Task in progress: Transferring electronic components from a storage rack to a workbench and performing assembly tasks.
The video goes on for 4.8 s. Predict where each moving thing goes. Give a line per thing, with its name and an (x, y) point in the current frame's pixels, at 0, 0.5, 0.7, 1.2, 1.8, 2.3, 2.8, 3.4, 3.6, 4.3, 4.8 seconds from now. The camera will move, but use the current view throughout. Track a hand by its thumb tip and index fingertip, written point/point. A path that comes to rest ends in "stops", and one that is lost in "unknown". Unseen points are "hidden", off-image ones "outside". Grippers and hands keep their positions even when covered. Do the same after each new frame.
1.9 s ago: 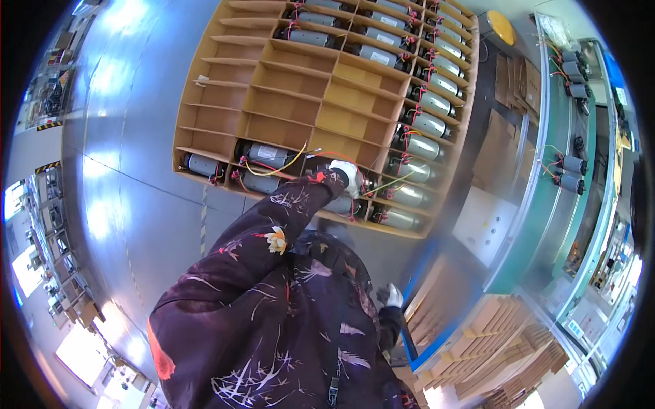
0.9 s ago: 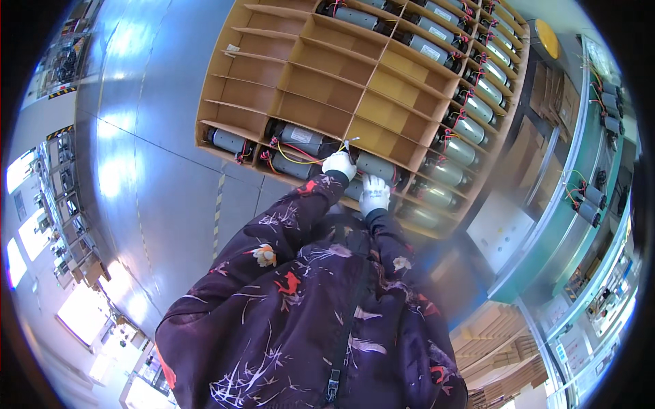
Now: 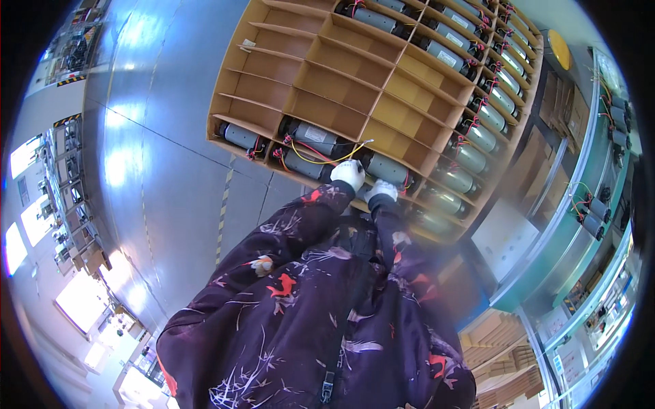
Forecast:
left hand: (361, 171)/(358, 169) (302, 201)/(298, 190) (294, 193)/(285, 172) (288, 167)/(289, 140) (293, 161)/(300, 151) (288, 157)/(288, 146) (285, 155)/(284, 143) (425, 231)/(435, 216) (452, 226)/(461, 211) (547, 152)/(540, 144) (574, 124)/(568, 116)
right hand: (372, 191)/(379, 182) (380, 190)/(380, 191) (365, 183)/(374, 177) (305, 152)/(311, 147) (330, 157)/(339, 156) (299, 157)/(309, 158) (321, 166)/(324, 155) (531, 275)/(533, 263) (537, 259)/(535, 247) (612, 204)/(609, 199) (590, 213)/(588, 218)

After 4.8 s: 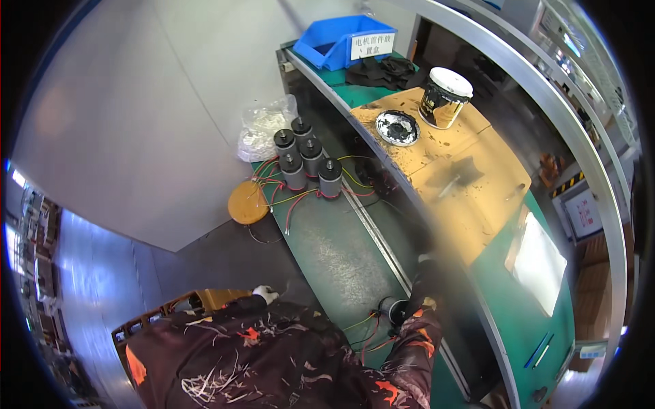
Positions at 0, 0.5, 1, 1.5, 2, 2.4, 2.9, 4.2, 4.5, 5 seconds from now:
grey motor with silver cap and wires: hidden hidden (357, 249) (342, 241) stops
black marker-like applicator: (448, 187) (448, 187) (448, 187) (448, 187) (431, 150) (415, 121) (400, 123) (371, 226) (414, 170) (404, 129)
left hand: (279, 295)/(273, 293) (327, 232)/(326, 228) (359, 264)/(363, 245) (340, 255)/(353, 228) (310, 236)/(309, 233) (278, 237)/(282, 244) (271, 241)/(277, 246) (267, 238)/(271, 242) stops
right hand: (425, 257)/(434, 256) (374, 241)/(383, 246) (334, 267)/(340, 265) (365, 253)/(369, 248) (440, 196)/(436, 182) (414, 115)/(418, 120) (399, 118)/(407, 125) (374, 220)/(378, 225) (415, 162)/(416, 164) (405, 123)/(413, 129)

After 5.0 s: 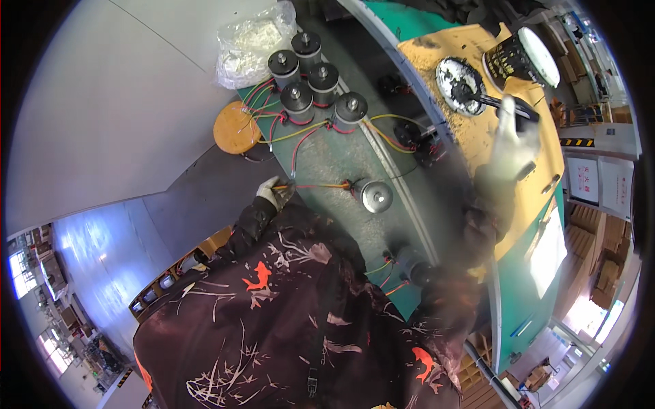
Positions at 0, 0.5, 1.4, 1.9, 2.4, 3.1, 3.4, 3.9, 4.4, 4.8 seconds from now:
grey motor with silver cap and wires: (375, 195) (375, 195) (375, 195) (373, 190) (328, 128) stops
black marker-like applicator: (501, 104) (403, 213) (509, 233) (524, 217) (513, 204) (521, 217) (524, 212) stops
left hand: (275, 176)/(281, 180) (272, 174)/(277, 179) (274, 169)/(254, 157) (371, 205)/(378, 172) (337, 142)/(317, 110) (413, 152)/(415, 148) (418, 177)/(424, 170) (432, 182)/(432, 175) (345, 221)/(351, 213) (389, 217)/(396, 196)
right hand: (506, 100)/(509, 107) (403, 208)/(406, 207) (517, 231)/(511, 223) (535, 218)/(527, 210) (534, 214)/(528, 206) (534, 226)/(528, 214) (536, 222)/(531, 210) stops

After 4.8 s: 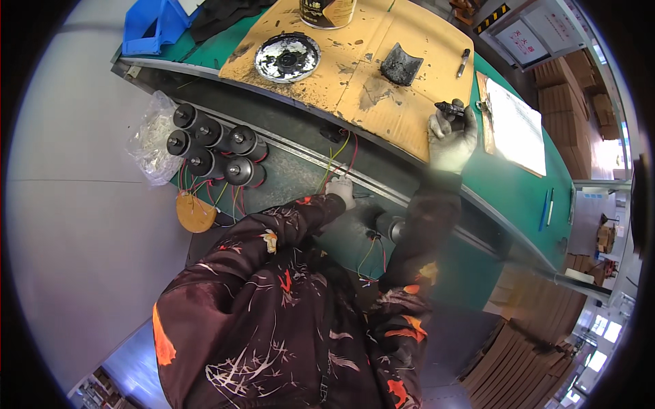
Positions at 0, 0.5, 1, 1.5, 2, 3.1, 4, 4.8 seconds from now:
grey motor with silver cap and wires: (341, 191) (323, 210) (312, 208) stops
black marker-like applicator: (451, 108) (450, 108) (410, 92) (332, 31) (327, 160) (331, 182) (361, 121) (338, 214)
left hand: (352, 202)/(346, 181) (330, 217)/(326, 195) (271, 215)/(270, 196) (286, 230)/(284, 222) (263, 239)/(258, 240) (258, 241)/(253, 243) (257, 243)/(253, 247) (255, 246)/(252, 250)
right hand: (472, 111)/(458, 103) (471, 109)/(455, 100) (435, 82)/(422, 81) (321, 28)/(334, 29) (323, 153)/(327, 151) (330, 178)/(333, 175) (345, 114)/(353, 110) (335, 212)/(340, 210)

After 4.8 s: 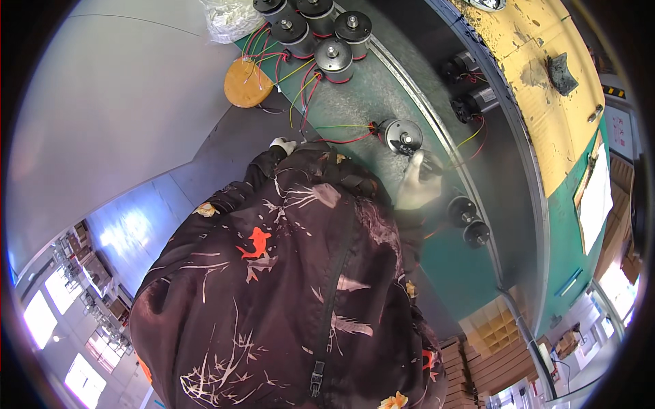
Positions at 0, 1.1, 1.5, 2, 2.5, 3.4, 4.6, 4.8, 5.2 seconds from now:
grey motor with silver cap and wires: (402, 136) (402, 136) (410, 142) (384, 60) (385, 65) stops
grey motor with silver cap and wires: (475, 103) (475, 103) (475, 103) (475, 103) (472, 128) (411, 131) (409, 124) stops
black marker-like applicator: (420, 156) (473, 189) (573, 167) (568, 161) (569, 169) (572, 169) outside outside (474, 107)
left hand: (295, 143)/(288, 145) (315, 139)/(307, 132) (407, 153)/(419, 120) (383, 73)/(389, 44) (461, 136)/(474, 124) (413, 145)/(415, 124) (382, 134)/(379, 115) (377, 133)/(370, 124) (324, 113)/(322, 107)
right hand: (418, 153)/(422, 154) (475, 171)/(477, 168) (587, 181)/(582, 168) (583, 173)/(577, 162) (581, 185)/(575, 175) (584, 186)/(581, 172) outside outside (484, 101)/(487, 104)

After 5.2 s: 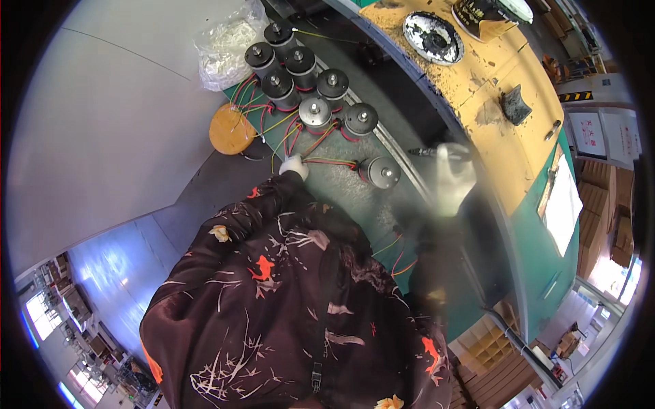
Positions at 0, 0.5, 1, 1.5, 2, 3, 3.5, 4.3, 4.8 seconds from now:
grey motor with silver cap and wires: (382, 172) (382, 172) (382, 172) (382, 172) (382, 172) (382, 172) (382, 172) (386, 180) (355, 155)
black marker-like applicator: (436, 152) (412, 188) (411, 188) (410, 189) (486, 67) (420, 185) (417, 183) (533, 193) (531, 183)
left hand: (303, 164)/(301, 158) (294, 172)/(292, 167) (291, 175)/(289, 173) (291, 180)/(290, 177) (286, 188)/(283, 188) (286, 184)/(282, 183) (288, 186)/(282, 182) (389, 191)/(385, 153) (353, 161)/(333, 131)
right hand: (444, 146)/(447, 148) (419, 182)/(421, 182) (415, 183)/(417, 183) (415, 185)/(417, 185) (495, 59)/(494, 64) (426, 178)/(428, 180) (424, 177)/(425, 180) (547, 199)/(540, 195) (545, 189)/(538, 179)

